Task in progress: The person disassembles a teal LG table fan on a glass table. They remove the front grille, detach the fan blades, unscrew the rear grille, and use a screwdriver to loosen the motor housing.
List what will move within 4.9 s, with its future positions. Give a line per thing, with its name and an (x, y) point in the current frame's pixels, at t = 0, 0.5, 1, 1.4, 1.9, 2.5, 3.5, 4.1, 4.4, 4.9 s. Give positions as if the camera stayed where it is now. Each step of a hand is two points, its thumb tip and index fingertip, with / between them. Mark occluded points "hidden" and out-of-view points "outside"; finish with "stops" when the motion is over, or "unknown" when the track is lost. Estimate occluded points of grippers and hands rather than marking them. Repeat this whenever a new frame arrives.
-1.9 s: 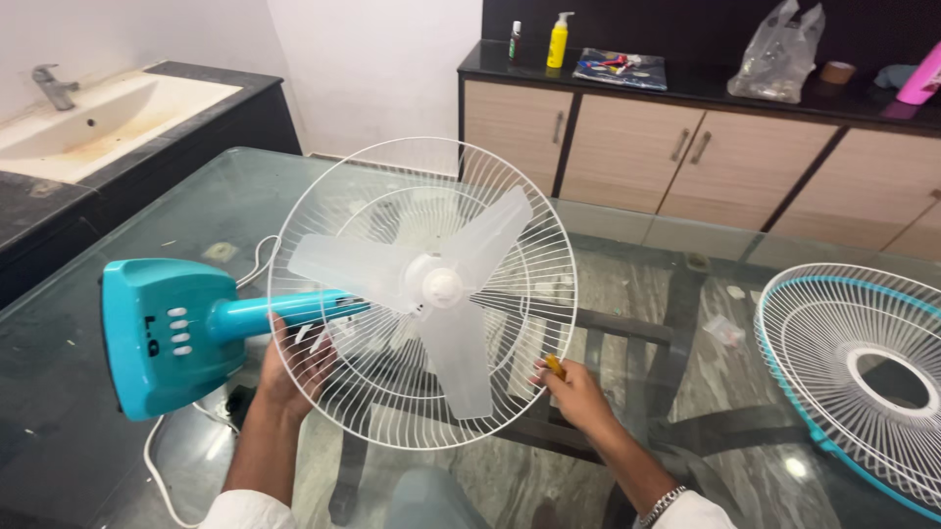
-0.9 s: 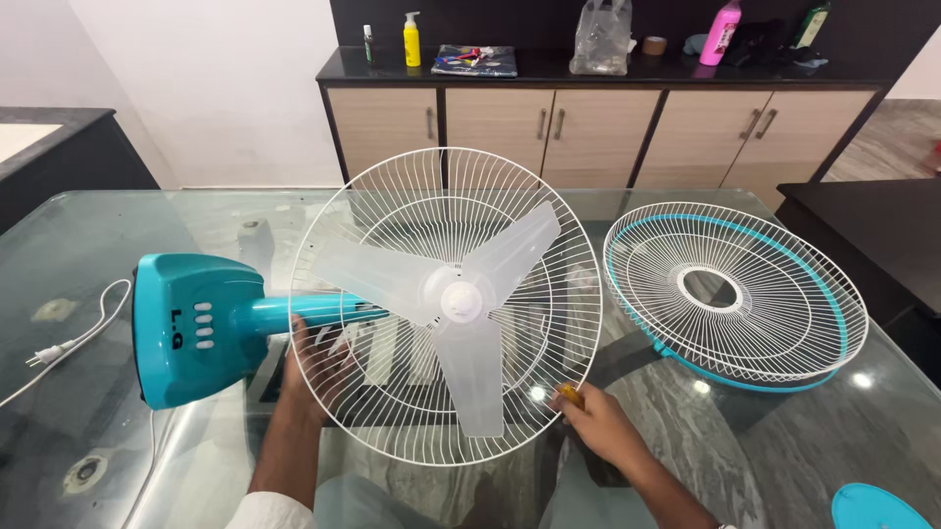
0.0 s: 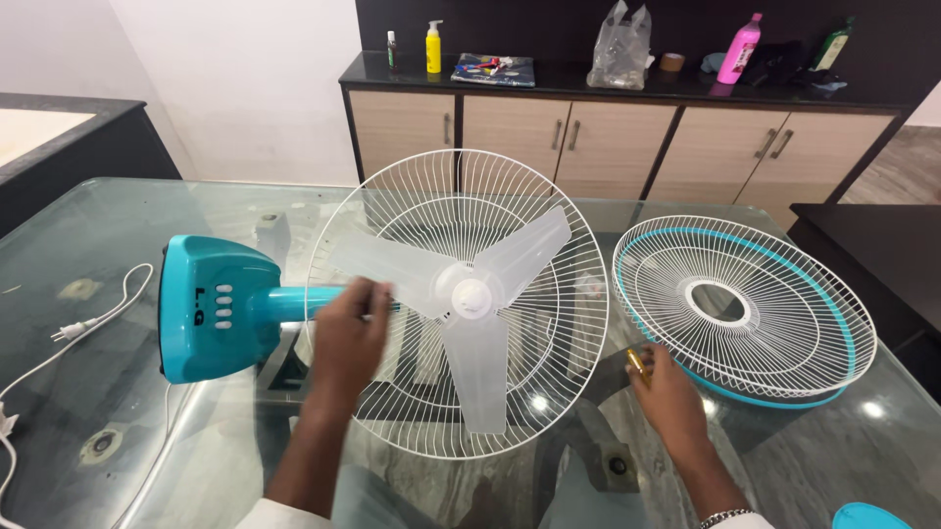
translucent three-blade fan propeller: (466, 294) (478, 287) (483, 289) (485, 292) (481, 289) (486, 287) stops
white round blade cap: (470, 298) (478, 296) (483, 294) (485, 296) (482, 293) (481, 290) (482, 291) stops
left hand: (387, 287)/(381, 304) (485, 316)/(486, 275) (482, 315)/(490, 287) (489, 315)/(486, 289) (492, 307)/(480, 288) (493, 309)/(474, 282) (483, 312)/(486, 277) (481, 311)/(495, 284) (495, 316)/(490, 275) (484, 311)/(505, 271)
right hand: (630, 368)/(647, 350) (573, 288)/(588, 275) (514, 310)/(540, 273) (516, 310)/(532, 286) (515, 312)/(530, 296) (512, 317)/(524, 294) (518, 294)/(531, 267) (521, 282)/(556, 245) (518, 278)/(534, 244) (513, 275)/(520, 242)

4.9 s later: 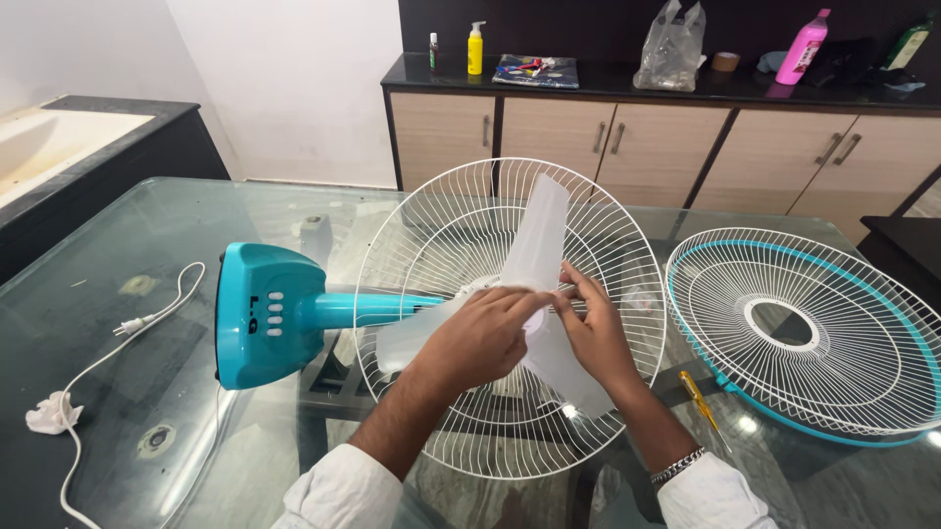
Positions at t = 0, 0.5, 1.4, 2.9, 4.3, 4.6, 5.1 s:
left hand: (526, 337)/(550, 297) (520, 345)/(550, 311) (524, 338)/(532, 286) (490, 341)/(465, 308) (458, 392)/(420, 355) (443, 389)/(409, 362) (440, 390)/(414, 374)
right hand: (555, 298)/(562, 261) (556, 313)/(563, 290) (555, 313)/(559, 287) (516, 334)/(528, 303) (524, 340)/(545, 320) (515, 348)/(531, 314) (518, 344)/(518, 321)

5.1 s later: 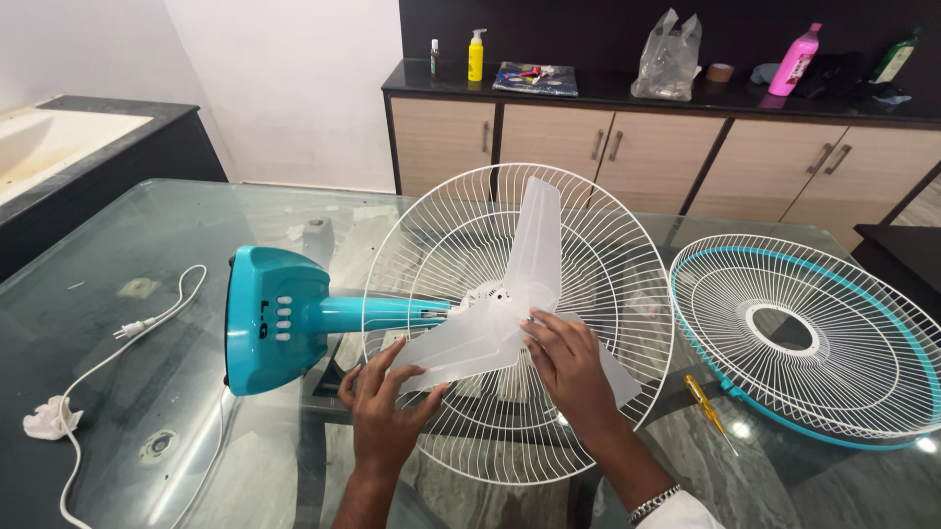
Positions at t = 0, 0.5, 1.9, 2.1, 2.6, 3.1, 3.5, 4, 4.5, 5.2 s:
white round blade cap: (532, 325) (550, 355) (848, 523) outside outside hidden hidden hidden hidden hidden
left hand: (445, 392)/(419, 376) (442, 391)/(414, 371) (603, 398)/(616, 361) (626, 410)/(636, 377) (643, 409)/(650, 385) (527, 367)/(519, 333) (468, 351)/(439, 312) (456, 326)/(435, 330) (455, 327)/(431, 342) (518, 338)/(486, 309)
right hand: (524, 346)/(524, 323) (532, 366)/(537, 337) outside outside outside (658, 359)/(663, 334) (571, 312)/(580, 292) (554, 330)/(555, 325) (553, 338)/(555, 336) (535, 327)/(559, 289)

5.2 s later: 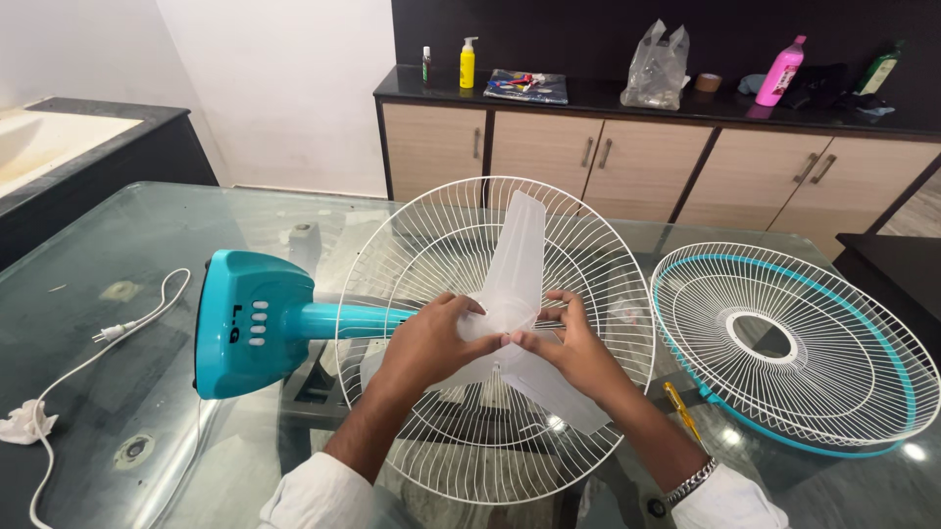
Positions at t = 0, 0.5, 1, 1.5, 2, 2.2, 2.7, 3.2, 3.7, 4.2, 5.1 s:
translucent three-blade fan propeller: (507, 323) (516, 321) (517, 320) (522, 323) (522, 322) (538, 314) (546, 320) (306, 341) outside (65, 487) (66, 495)
left hand: (505, 344)/(475, 315) (506, 340)/(481, 320) (506, 341)/(480, 322) (509, 342)/(486, 322) (501, 321)/(480, 301) (524, 326)/(501, 288) (470, 340)/(457, 323) (248, 382)/(253, 388) (46, 528)/(38, 525) outside (470, 374)/(465, 328)
right hand: (522, 333)/(548, 296) (517, 337)/(531, 310) (519, 339)/(532, 309) (530, 346)/(549, 301) (618, 381)/(603, 368) (641, 374)/(622, 363) (658, 365)/(649, 359) (594, 364)/(611, 345) (559, 360)/(573, 340) (564, 357)/(577, 337) (577, 342)/(593, 314)

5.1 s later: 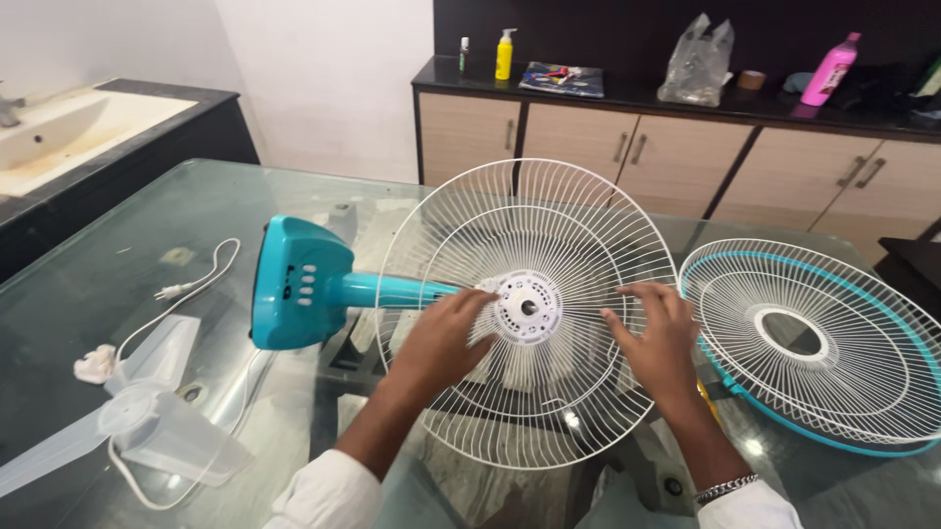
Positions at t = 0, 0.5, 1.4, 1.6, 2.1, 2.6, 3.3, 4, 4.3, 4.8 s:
teal table fan with white rear grille: (403, 292) (403, 292) (407, 289) (410, 288) (408, 290) (408, 287) (424, 307) stops
plastic grille lock nut: (528, 306) (534, 307) (528, 301) (527, 293) (530, 291) (531, 291) (552, 320) (549, 316) (552, 316) (556, 315)
left hand: (499, 338)/(497, 294) (545, 328)/(536, 292) (543, 318)/(525, 289) (541, 309)/(526, 280) (546, 309)/(525, 289) (551, 307)/(521, 284) (544, 349)/(552, 318) (556, 352)/(536, 313) (561, 349)/(568, 310) (573, 345)/(552, 304)
right hand: (604, 317)/(621, 291) (652, 318)/(653, 304) (674, 328)/(658, 310) (673, 322)/(654, 308) (674, 320)/(658, 314) (673, 322)/(660, 315) (715, 358)/(696, 354) (704, 357)/(690, 356) (706, 360)/(692, 359) (697, 356)/(705, 356)

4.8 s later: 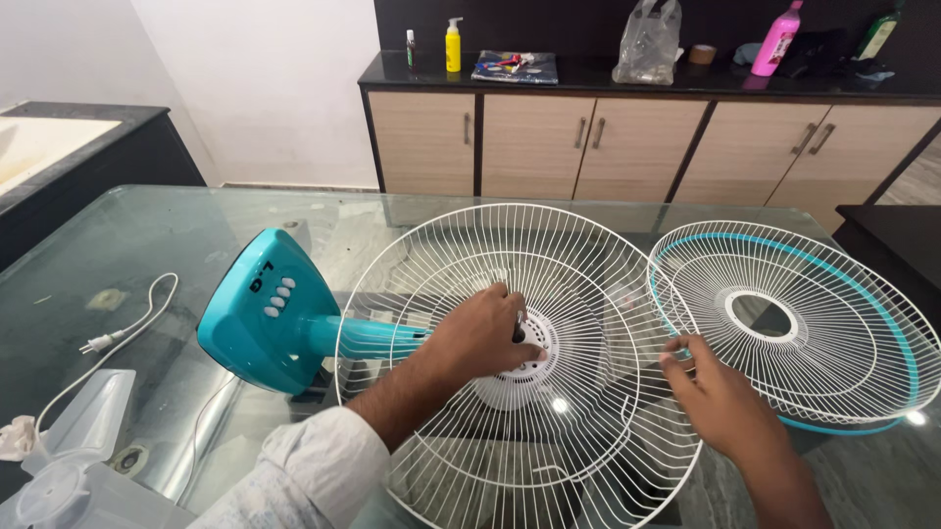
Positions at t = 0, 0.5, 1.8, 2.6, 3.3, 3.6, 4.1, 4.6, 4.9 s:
left hand: (539, 363)/(514, 319) (529, 357)/(500, 333) (531, 369)/(498, 330) (527, 365)/(526, 319) (528, 368)/(521, 311) (496, 368)/(511, 325) (521, 369)/(496, 322) (516, 369)/(529, 323) (528, 359)/(512, 311)
right hand: (666, 358)/(675, 354) (601, 390)/(616, 367) (604, 385)/(638, 362) (602, 388)/(626, 363) (594, 382)/(619, 362) stops

